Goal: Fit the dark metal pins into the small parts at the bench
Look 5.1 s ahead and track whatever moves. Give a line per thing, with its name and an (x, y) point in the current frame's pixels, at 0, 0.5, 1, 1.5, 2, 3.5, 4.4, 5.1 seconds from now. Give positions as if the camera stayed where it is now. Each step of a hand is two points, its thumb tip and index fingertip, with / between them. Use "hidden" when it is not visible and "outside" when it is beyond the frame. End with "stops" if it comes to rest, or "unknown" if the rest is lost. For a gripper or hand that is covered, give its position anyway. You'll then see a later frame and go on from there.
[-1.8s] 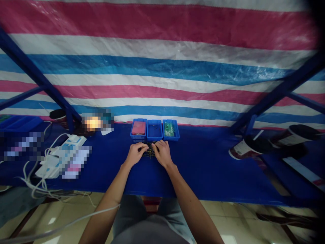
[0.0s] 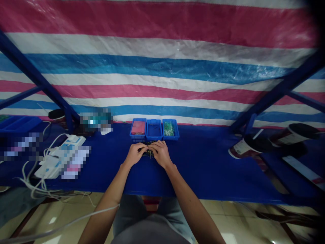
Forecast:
right hand: (150, 147)/(147, 147) (151, 146)/(150, 150) (151, 145)/(154, 152) (151, 145)/(150, 148) (151, 146)/(149, 146) (149, 148)/(148, 148) (151, 146)/(149, 147) (153, 146)/(151, 146)

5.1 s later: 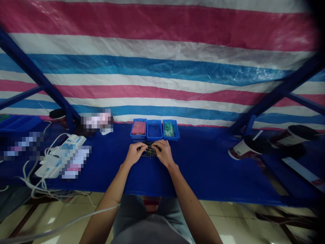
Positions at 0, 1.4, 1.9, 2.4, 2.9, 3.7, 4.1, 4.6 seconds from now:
small bunch of dark metal pins: (152, 146) (151, 147) (149, 148) (149, 146) (149, 147) (161, 134) hidden hidden
right hand: (153, 146)/(151, 147) (152, 147)/(150, 147) (150, 148)/(147, 148) (151, 147)/(149, 149) (149, 148)/(148, 148) (162, 133)/(159, 134) (166, 145)/(164, 146) (165, 150)/(165, 150)

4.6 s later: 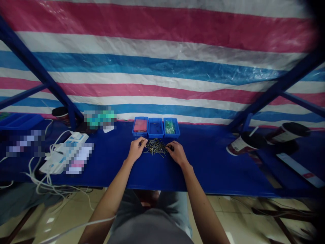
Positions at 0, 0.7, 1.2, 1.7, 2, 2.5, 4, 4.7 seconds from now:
right hand: (167, 147)/(166, 147) (166, 146)/(165, 146) (169, 144)/(168, 144) (153, 139)/(152, 140) (154, 143)/(152, 144) stops

